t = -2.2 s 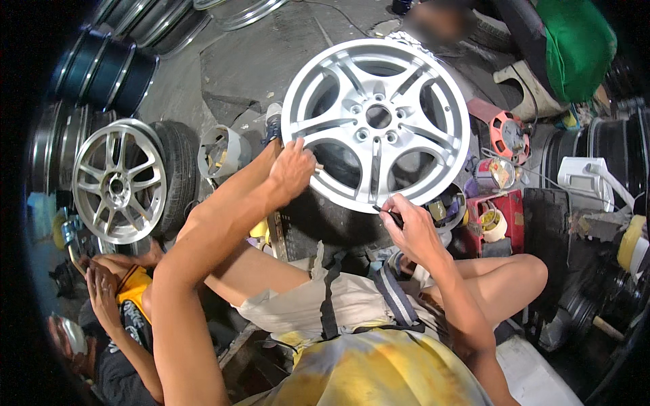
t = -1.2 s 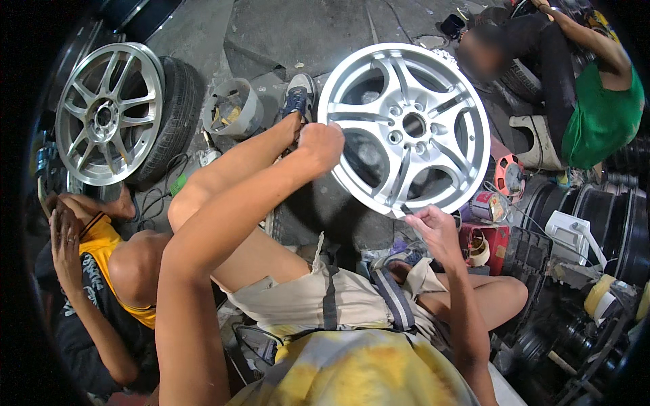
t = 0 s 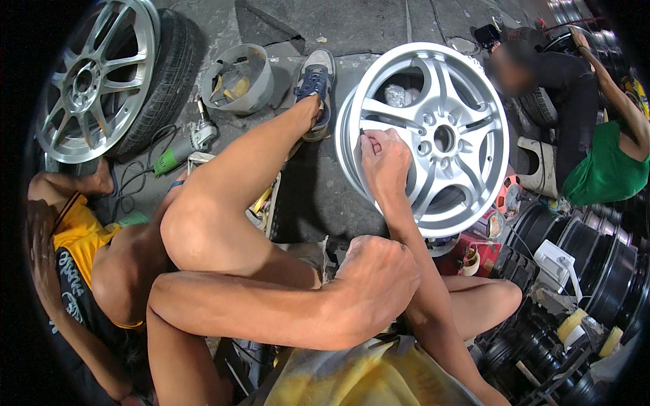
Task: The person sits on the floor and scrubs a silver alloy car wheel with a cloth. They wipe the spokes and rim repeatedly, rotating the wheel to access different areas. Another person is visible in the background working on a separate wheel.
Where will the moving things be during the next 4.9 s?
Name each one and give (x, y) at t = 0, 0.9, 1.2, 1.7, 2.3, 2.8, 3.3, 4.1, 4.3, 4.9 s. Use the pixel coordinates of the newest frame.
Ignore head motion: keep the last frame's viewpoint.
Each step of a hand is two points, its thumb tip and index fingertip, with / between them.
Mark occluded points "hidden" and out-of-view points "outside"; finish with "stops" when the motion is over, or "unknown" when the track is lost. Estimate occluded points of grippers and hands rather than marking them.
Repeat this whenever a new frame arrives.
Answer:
dark sandpaper piece: (364, 134) hidden hidden hidden (382, 211) (400, 211) (409, 193) (410, 184) (376, 148) (365, 134)
left hand: (379, 289)/(374, 284) (388, 283)/(388, 270) (390, 284)/(388, 284) (391, 280)/(392, 276) (376, 215)/(386, 193) (391, 212)/(378, 199) (406, 195)/(392, 184) (371, 203)/(372, 193) (363, 258)/(365, 258) (359, 267)/(363, 267)
right hand: (366, 137)/(370, 134) (366, 127)/(368, 127) (366, 126)/(367, 126) (367, 119)/(367, 118) (381, 212)/(382, 209) (400, 217)/(401, 210) (402, 203)/(397, 193) (406, 189)/(404, 185) (375, 153)/(382, 150) (365, 131)/(370, 131)

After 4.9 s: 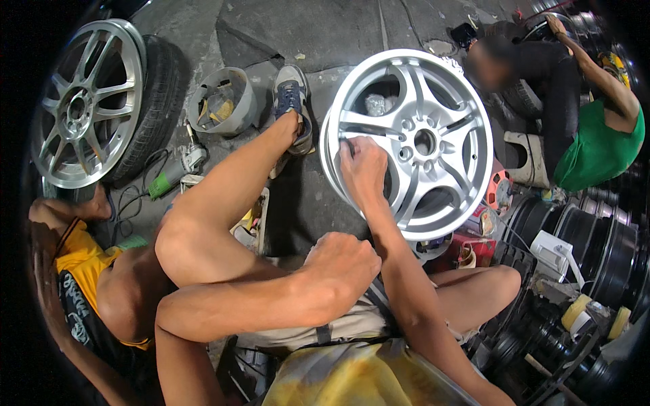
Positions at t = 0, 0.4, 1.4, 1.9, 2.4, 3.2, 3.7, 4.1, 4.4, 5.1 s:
dark sandpaper piece: (346, 145) (347, 145) (350, 128) (350, 147) (346, 135) (342, 141) (339, 136) (338, 142) (365, 179) (365, 256)
beige cloth: hidden hidden hidden hidden hidden hidden hidden hidden (338, 128) (323, 129)
left hand: (347, 275)/(351, 274) (352, 274)/(354, 274) (352, 272)/(354, 272) (351, 272)/(352, 273) (351, 268)/(352, 264) (342, 252)/(345, 245) (341, 249)/(351, 231) (330, 234)/(344, 218) (337, 145)/(339, 132) (345, 147)/(340, 138)
right hand: (346, 143)/(351, 142) (346, 140)/(350, 139) (348, 132)/(351, 128) (349, 146)/(355, 144) (344, 135)/(347, 133) (343, 140)/(344, 141) (342, 137)/(344, 138) (343, 148)/(344, 147) (367, 186)/(370, 180) (364, 264)/(364, 253)

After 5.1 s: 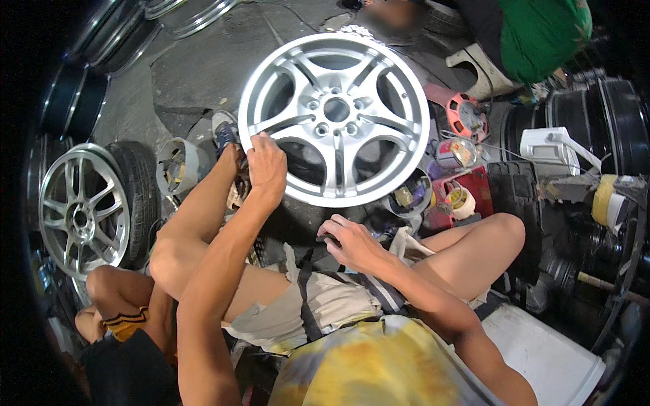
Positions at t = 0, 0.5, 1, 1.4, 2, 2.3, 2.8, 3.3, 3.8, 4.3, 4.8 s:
dark sandpaper piece: (328, 236) (340, 246) (338, 249) (354, 248) (418, 152) (424, 137) (423, 146) (422, 128) (419, 146) (425, 137) (424, 146)
beige cloth: (250, 148) (244, 165) hidden hidden hidden hidden hidden hidden hidden hidden hidden
left hand: (274, 153)/(268, 147) (276, 174)/(277, 173) (308, 202)/(308, 196) (321, 210)/(320, 207) (404, 275)/(402, 270) (387, 262)/(386, 260) (375, 241)/(376, 239) (375, 236)/(377, 232) (377, 226)/(379, 222) (375, 216)/(376, 212) (379, 211)/(378, 209)
right hand: (331, 244)/(326, 235) (342, 251)/(337, 239) (338, 258)/(335, 246) (360, 245)/(355, 239) (417, 163)/(421, 149) (424, 153)/(426, 137) (424, 157)/(426, 141) (425, 149)/(425, 134) (422, 159)/(421, 144) (422, 153)/(425, 139) (424, 157)/(428, 142)

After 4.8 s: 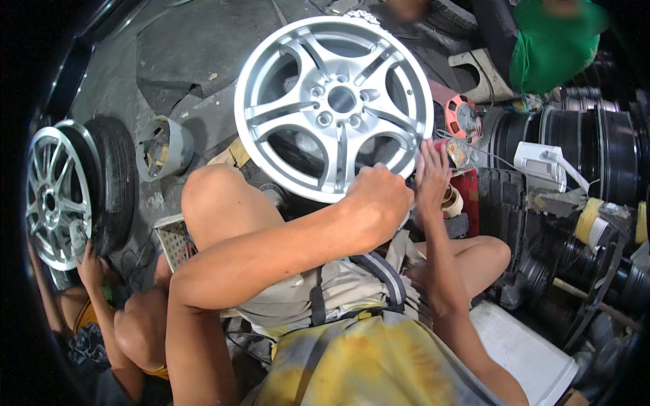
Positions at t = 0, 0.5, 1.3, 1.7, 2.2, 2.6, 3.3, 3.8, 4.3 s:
dark sandpaper piece: (422, 143) (427, 125) (421, 139) (423, 122) (417, 149) (418, 149) (422, 146) (430, 190) (420, 187)
beige cloth: hidden hidden hidden hidden hidden (375, 146) (415, 101) (427, 137) (427, 123)
left hand: (383, 213)/(381, 210) (380, 208)/(377, 205) (386, 189)/(383, 185) (386, 190)/(382, 184) (376, 177)/(376, 172) (369, 130)/(365, 126) (407, 105)/(414, 95) (409, 151)/(430, 137) (414, 132)/(429, 119)
right hand: (422, 155)/(427, 139) (424, 144)/(427, 130) (423, 153)/(423, 138) (425, 143)/(424, 127) (419, 163)/(421, 147) (417, 167)/(419, 150) (419, 159)/(423, 144) (438, 192)/(434, 187) (428, 192)/(426, 183)

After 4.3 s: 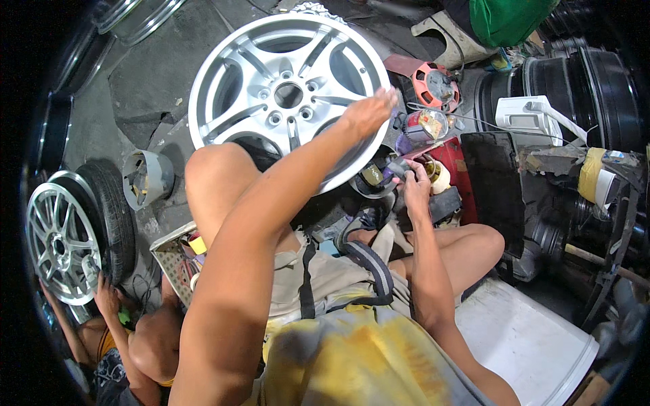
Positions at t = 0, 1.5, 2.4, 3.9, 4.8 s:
dark sandpaper piece: (399, 167) (409, 120) (408, 129) (408, 105) (400, 136)
left hand: (378, 111)/(392, 95) (358, 222)/(361, 222) (362, 218)/(365, 216) (357, 222)/(363, 218) (356, 220)/(361, 218)
right hand: (408, 172)/(405, 163) (391, 112)/(402, 120) (395, 115)/(405, 124) (396, 104)/(406, 118) (386, 122)/(395, 133)

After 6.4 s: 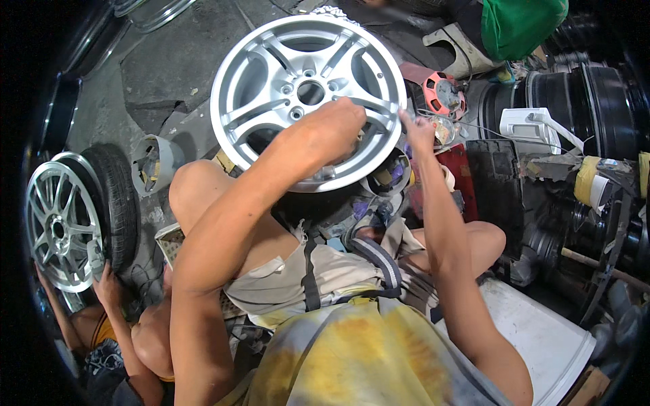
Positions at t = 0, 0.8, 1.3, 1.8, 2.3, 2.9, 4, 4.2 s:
dark sandpaper piece: (408, 116) (391, 157) (398, 161) (395, 152) (403, 169) (398, 161) (388, 172) (392, 167)
beige cloth: (360, 136) (377, 90) (401, 104) hidden hidden hidden hidden hidden
left hand: (330, 135)/(345, 127) (370, 94)/(376, 91) (390, 122)/(395, 105) (367, 193)/(367, 192) (358, 243)/(360, 239) (355, 244)/(355, 242) stops
right hand: (395, 113)/(402, 128) (387, 169)/(388, 161) (392, 173)/(393, 171) (392, 160)/(393, 161) (401, 165)/(401, 166) (394, 177)/(396, 173) (386, 169)/(387, 162) (393, 168)/(392, 165)

